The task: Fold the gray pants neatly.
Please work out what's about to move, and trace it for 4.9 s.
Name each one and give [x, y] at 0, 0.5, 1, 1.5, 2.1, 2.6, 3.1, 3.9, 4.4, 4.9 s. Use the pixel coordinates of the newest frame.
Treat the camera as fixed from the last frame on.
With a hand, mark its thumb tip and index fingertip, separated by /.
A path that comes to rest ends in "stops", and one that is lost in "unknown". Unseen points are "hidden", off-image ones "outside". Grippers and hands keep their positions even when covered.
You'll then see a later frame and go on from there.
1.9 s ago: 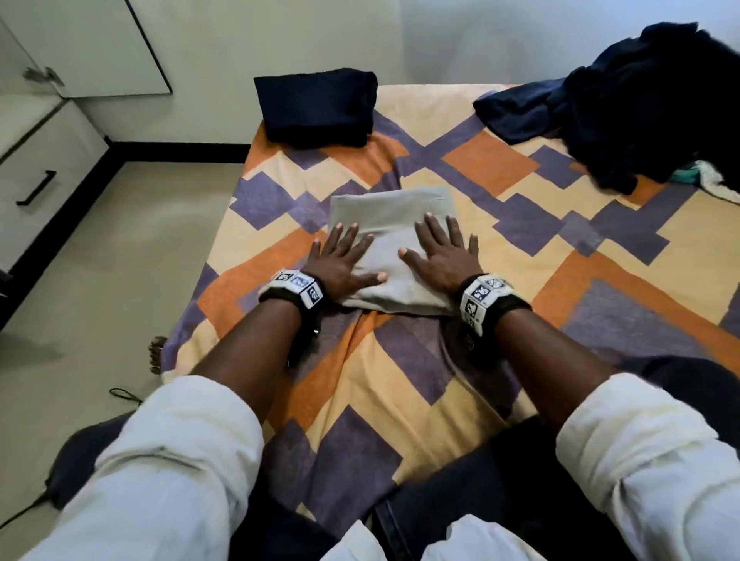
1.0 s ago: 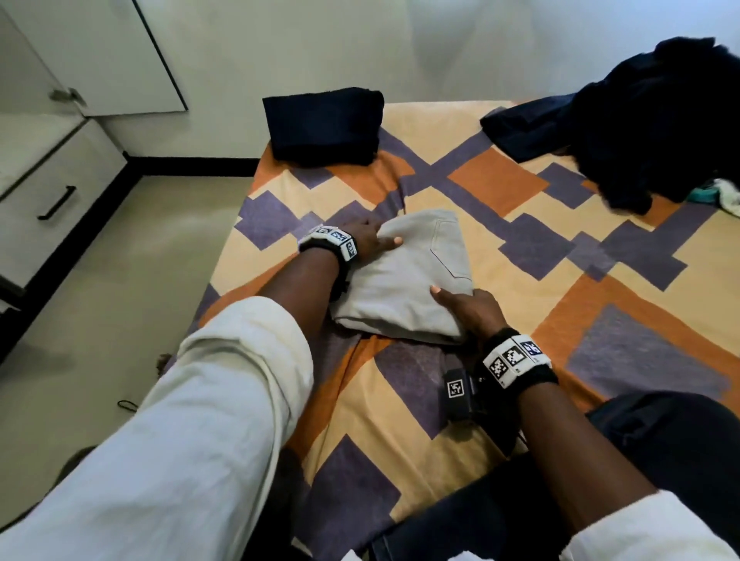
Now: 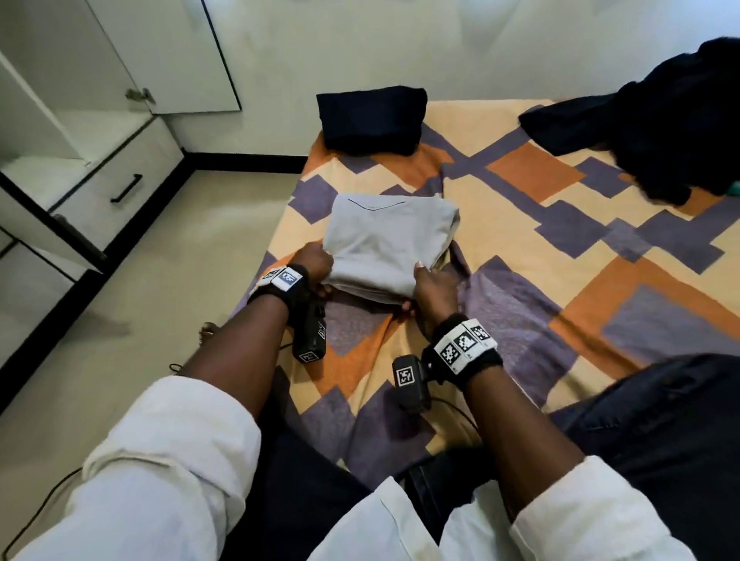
gray pants: [388, 245] [388, 237] [385, 240] [378, 236] [381, 235] [385, 246] [384, 245] [384, 89] [369, 109] [368, 114]
left hand: [327, 255]/[326, 252] [439, 294]/[426, 274] [427, 312]/[420, 287] [426, 304]/[430, 285] [440, 283]/[432, 279] [358, 251]/[335, 227] [365, 247]/[352, 246] [362, 69]/[353, 70] [345, 106]/[340, 110] [344, 116]/[335, 126]
right hand: [416, 265]/[409, 281] [462, 229]/[467, 224] [462, 218]/[456, 226] [455, 216]/[453, 221] [477, 197]/[474, 202] [393, 260]/[438, 226] [389, 264]/[418, 241] [404, 95]/[396, 113] [385, 104]/[393, 106] [392, 114]/[407, 122]

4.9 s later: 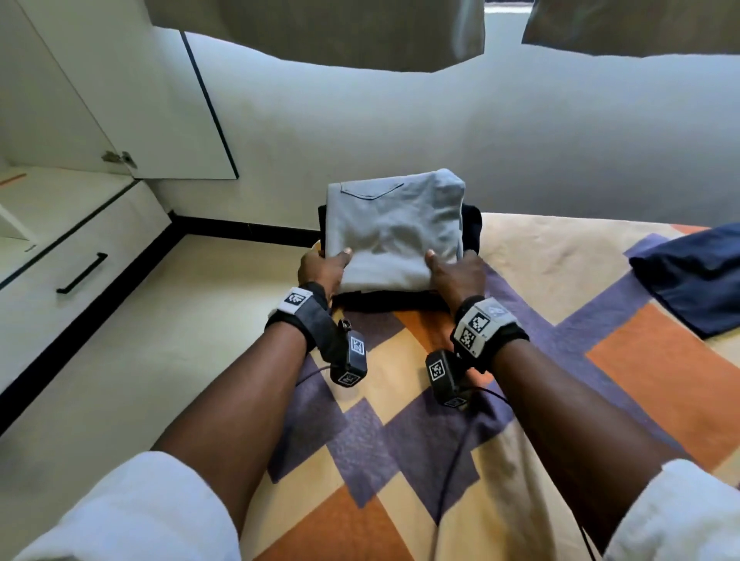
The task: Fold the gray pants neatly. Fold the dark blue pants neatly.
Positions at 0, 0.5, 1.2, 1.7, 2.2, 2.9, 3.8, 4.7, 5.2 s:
dark blue pants: [697, 275] [697, 275] [697, 275] outside outside [506, 539] outside [390, 505] outside
left hand: [355, 248]/[342, 256] [486, 321]/[455, 277] outside outside outside outside outside [180, 532]/outside outside
right hand: [431, 251]/[452, 258] [537, 365]/[546, 335] outside outside outside outside outside outside outside

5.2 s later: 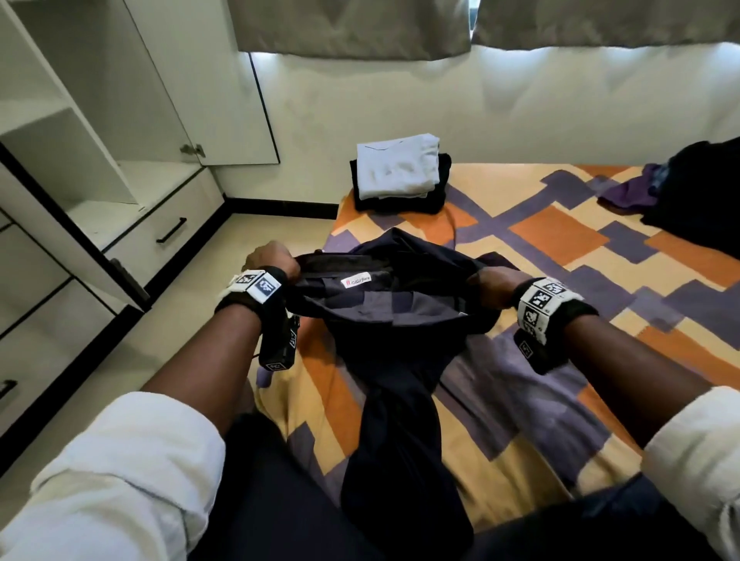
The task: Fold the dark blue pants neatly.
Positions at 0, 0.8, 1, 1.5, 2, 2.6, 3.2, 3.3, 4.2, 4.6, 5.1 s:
dark blue pants: [391, 335] [390, 319] [374, 348] [339, 339] [342, 342] [364, 320] [382, 317] [385, 311] [401, 322] [436, 237] [525, 27]
left hand: [289, 269]/[282, 269] [354, 314]/[340, 336] [316, 365]/[299, 363] [256, 358]/[247, 375] [292, 318]/[294, 304] [265, 249]/[278, 241] [323, 253]/[302, 237] [324, 252]/[317, 242] [359, 237]/[344, 234] [325, 117]/[314, 107] outside
right hand: [476, 296]/[473, 293] [337, 402]/[316, 392] [357, 307]/[346, 316] [297, 244]/[320, 229] [299, 241]/[321, 248] [416, 252]/[413, 253] [438, 272]/[436, 261] [452, 263]/[447, 254] [482, 292]/[478, 290] [564, 171]/[558, 191] outside

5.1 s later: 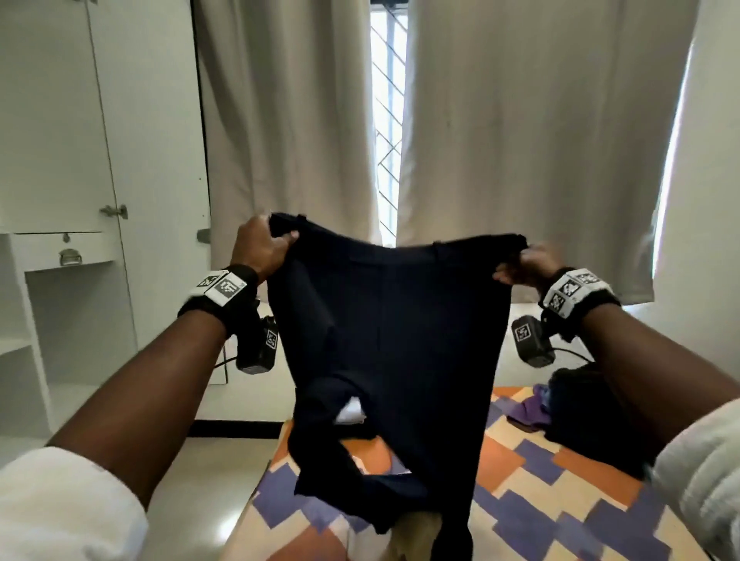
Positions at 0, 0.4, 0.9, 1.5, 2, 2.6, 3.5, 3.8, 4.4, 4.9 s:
dark blue pants: [399, 341] [436, 345] [693, 297] [449, 527] outside outside [413, 537] [402, 551] [421, 539] [456, 534]
left hand: [296, 231]/[284, 227] [363, 237]/[352, 243] [693, 228]/[694, 223] [369, 503]/[376, 497] outside outside [483, 534]/[479, 534] outside outside [557, 534]/[555, 538]
right hand: [512, 263]/[502, 260] [569, 243]/[559, 240] outside [388, 366]/[381, 366] [310, 437]/[303, 437] [386, 533]/[377, 522] [683, 523]/[723, 539] outside outside outside

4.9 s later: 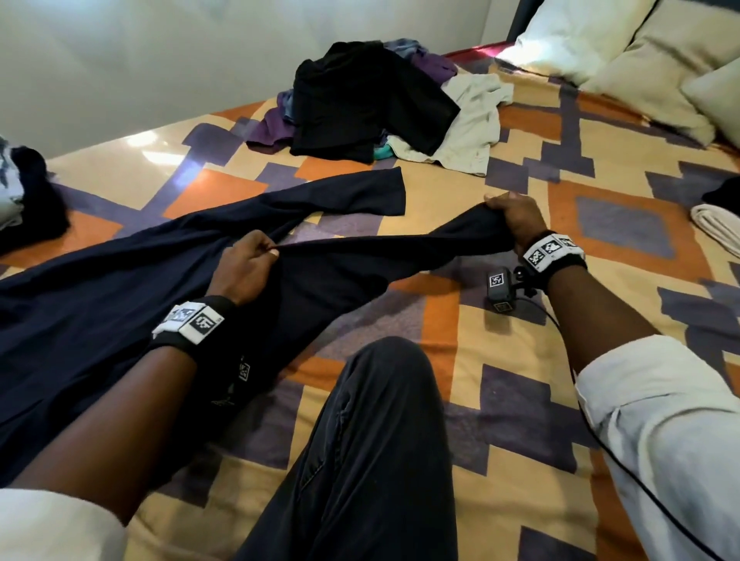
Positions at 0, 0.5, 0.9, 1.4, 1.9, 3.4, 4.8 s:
dark blue pants: [150, 307] [164, 305] [182, 298] [184, 318] [169, 338] [192, 300] [203, 297]
left hand: [271, 251]/[270, 256] [299, 265]/[292, 268] [292, 245]/[291, 249] [346, 299]/[327, 302] [366, 331]/[372, 328] [291, 228]/[289, 229] [326, 239]/[323, 238]
right hand: [484, 204]/[494, 210] [453, 273]/[451, 251] [476, 192]/[484, 201] [460, 239]/[483, 242] [495, 237]/[503, 231] [392, 171]/[395, 173] [404, 168]/[413, 170]

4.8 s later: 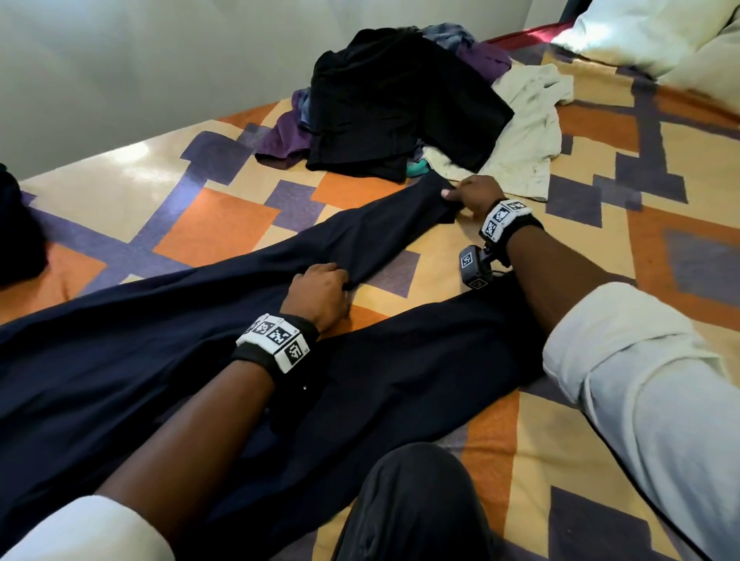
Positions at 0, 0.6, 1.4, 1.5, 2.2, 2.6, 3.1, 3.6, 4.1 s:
dark blue pants: [197, 364] [193, 365] [209, 364] [210, 365] [214, 364] [211, 365] [222, 365] [210, 369] [216, 366]
left hand: [348, 290]/[344, 286] [346, 302]/[349, 301] [366, 305]/[369, 295] [370, 306]/[370, 288] [364, 309]/[358, 295] [359, 310]/[355, 307] [365, 313]/[351, 311] [338, 293]/[347, 284] [350, 307]/[348, 303]
right hand: [445, 191]/[455, 193] [494, 220]/[504, 223] [477, 190]/[497, 182] [460, 192]/[493, 187] [489, 230]/[491, 204] [473, 234]/[465, 216] [514, 225]/[515, 222] [494, 207]/[491, 191] [472, 205]/[485, 222]

